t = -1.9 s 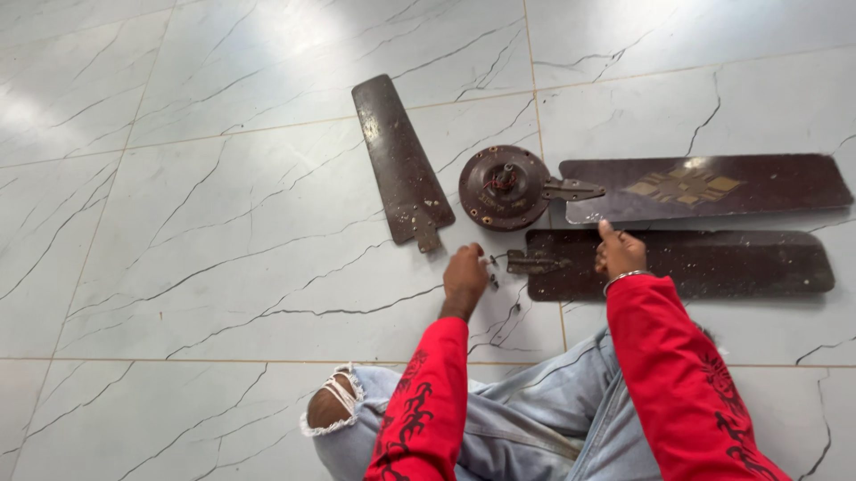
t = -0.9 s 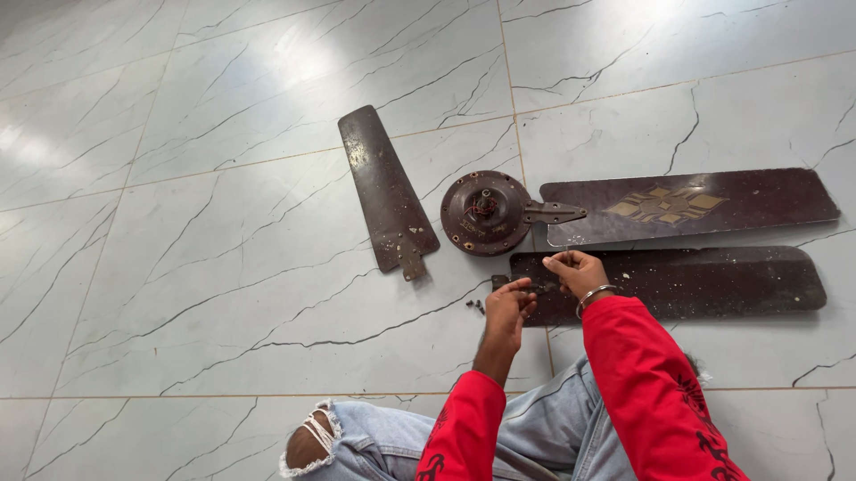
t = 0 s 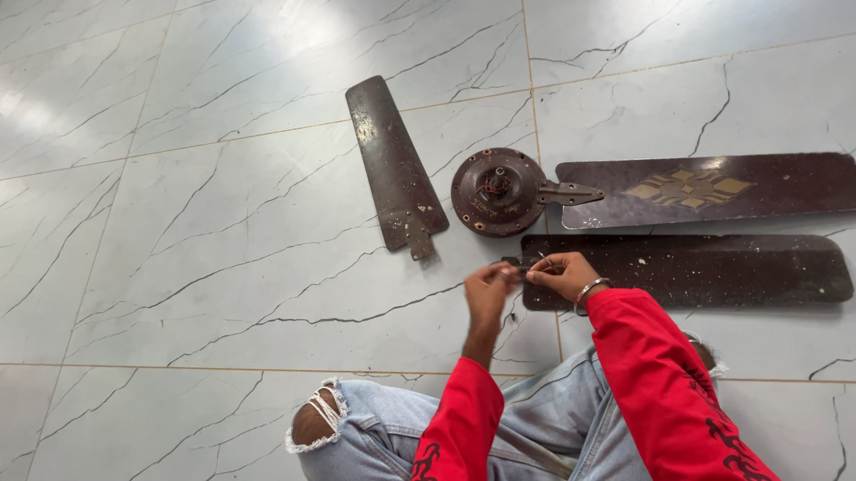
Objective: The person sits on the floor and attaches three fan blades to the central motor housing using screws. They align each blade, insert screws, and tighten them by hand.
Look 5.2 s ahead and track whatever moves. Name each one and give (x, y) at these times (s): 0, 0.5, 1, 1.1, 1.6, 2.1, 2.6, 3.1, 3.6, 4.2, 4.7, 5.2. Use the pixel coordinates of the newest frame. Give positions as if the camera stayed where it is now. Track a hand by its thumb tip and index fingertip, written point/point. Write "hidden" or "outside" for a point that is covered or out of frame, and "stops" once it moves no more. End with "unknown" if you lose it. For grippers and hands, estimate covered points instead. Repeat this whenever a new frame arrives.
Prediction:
metal hex key: (546, 269) (526, 265) (512, 262) (512, 262) (525, 249) (549, 235) (547, 232) (546, 232) (548, 234) hidden hidden hidden
small screw: (522, 270) hidden hidden hidden (512, 255) (533, 240) (544, 212) (538, 208) (534, 207) (527, 206) stops
left hand: (505, 269)/(509, 264) (477, 281)/(480, 278) (493, 257)/(491, 256) (495, 254)/(492, 255) (507, 251)/(506, 251) (527, 241)/(531, 239) (510, 201)/(458, 173) (519, 207)/(464, 171) stops
right hand: (530, 277)/(533, 273) (520, 277)/(524, 272) (510, 281)/(513, 276) (510, 279)/(513, 275) (517, 257)/(515, 256) (537, 237)/(536, 240) (547, 211)/(548, 205) (539, 209)/(542, 200) (536, 210)/(538, 201) stops

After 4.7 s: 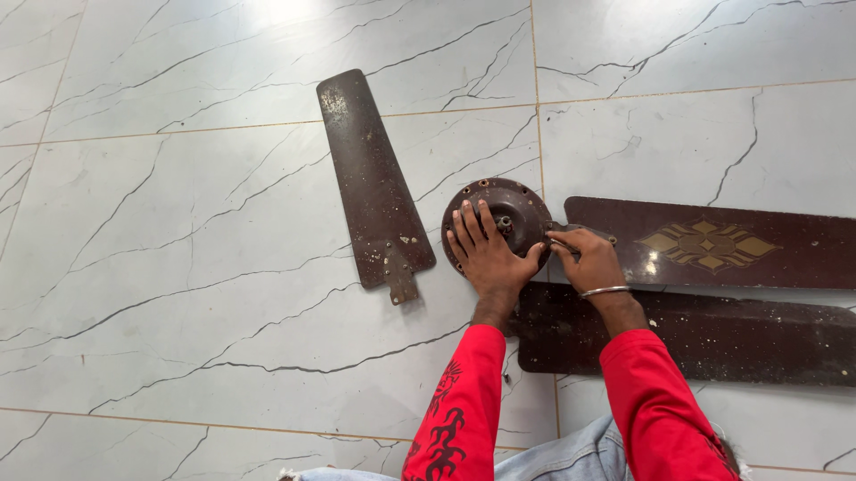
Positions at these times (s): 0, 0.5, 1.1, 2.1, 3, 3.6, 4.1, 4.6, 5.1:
metal hex key: hidden hidden (582, 222) (574, 238) (569, 264) stops
small screw: (547, 238) (549, 236) hidden (594, 220) (568, 227) (565, 227) (564, 226) (560, 229) (555, 225)
right hand: (553, 244)/(550, 233) (555, 247)/(552, 231) (583, 229)/(577, 219) (585, 230)/(599, 210) (565, 232)/(573, 220) (562, 233)/(570, 221) (566, 227)/(572, 224) (560, 233)/(569, 225) (558, 229)/(560, 222)

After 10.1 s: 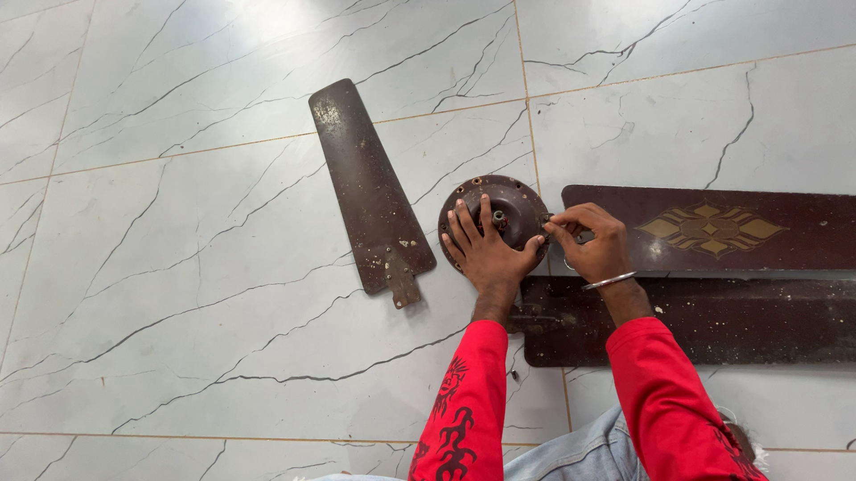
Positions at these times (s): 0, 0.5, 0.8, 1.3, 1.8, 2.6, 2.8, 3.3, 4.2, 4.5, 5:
right hand: (550, 226)/(554, 220) (558, 223)/(563, 216) (551, 226)/(553, 213) (548, 228)/(556, 219) (542, 231)/(550, 225) (552, 226)/(552, 216) (551, 225)/(553, 216) (554, 221)/(559, 217) (568, 213)/(575, 210) stops

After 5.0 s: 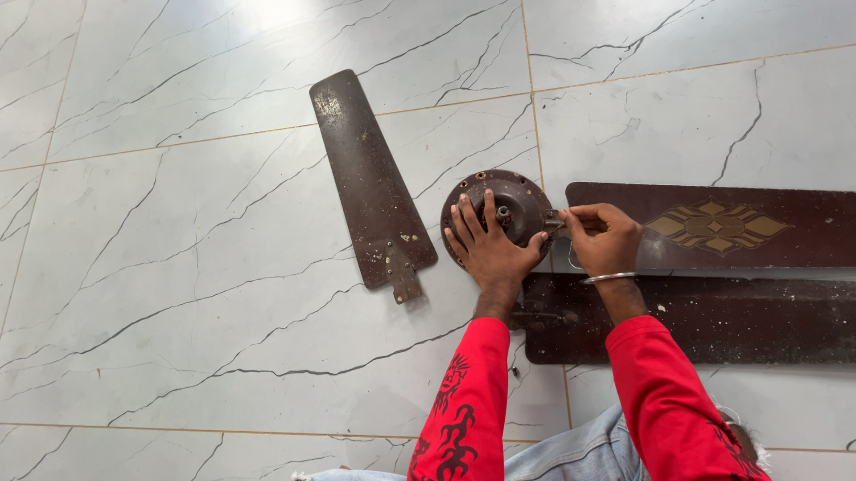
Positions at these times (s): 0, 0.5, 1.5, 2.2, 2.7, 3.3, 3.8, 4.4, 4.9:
right hand: (565, 211)/(572, 212) (562, 218)/(563, 207) (556, 219)/(565, 218) (558, 220)/(567, 219) (561, 224)/(567, 222) (562, 217)/(574, 218) (569, 223)/(572, 217) (575, 242)/(576, 235) (578, 242)/(576, 236)

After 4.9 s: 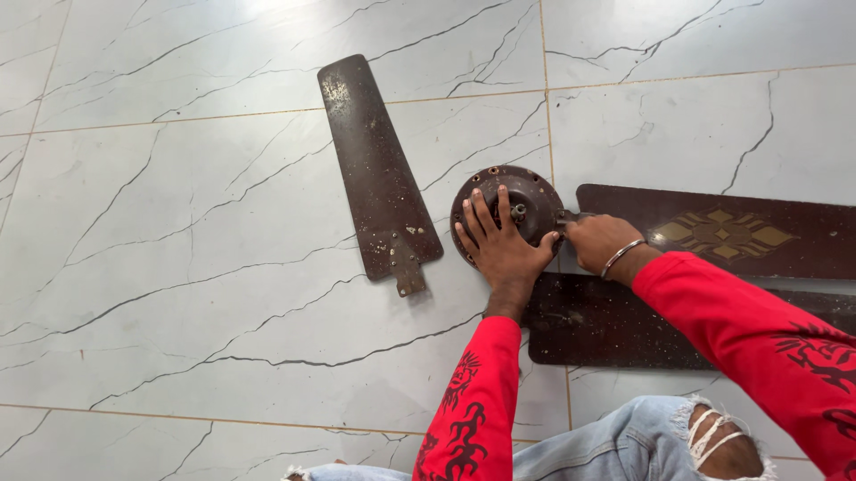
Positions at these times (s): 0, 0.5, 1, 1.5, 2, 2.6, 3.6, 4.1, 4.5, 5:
metal hex key: (578, 261) (584, 258) (585, 260) (587, 259) (589, 258) (593, 263) (594, 250) (598, 254) (597, 255) (597, 261)
right hand: (581, 242)/(578, 235) (588, 236)/(585, 232) (589, 239)/(579, 227) (593, 231)/(591, 225) (601, 236)/(598, 226) (597, 241)/(607, 238) (592, 232)/(603, 244) (603, 235)/(613, 234) (612, 239)/(608, 230) (603, 237)/(610, 234)

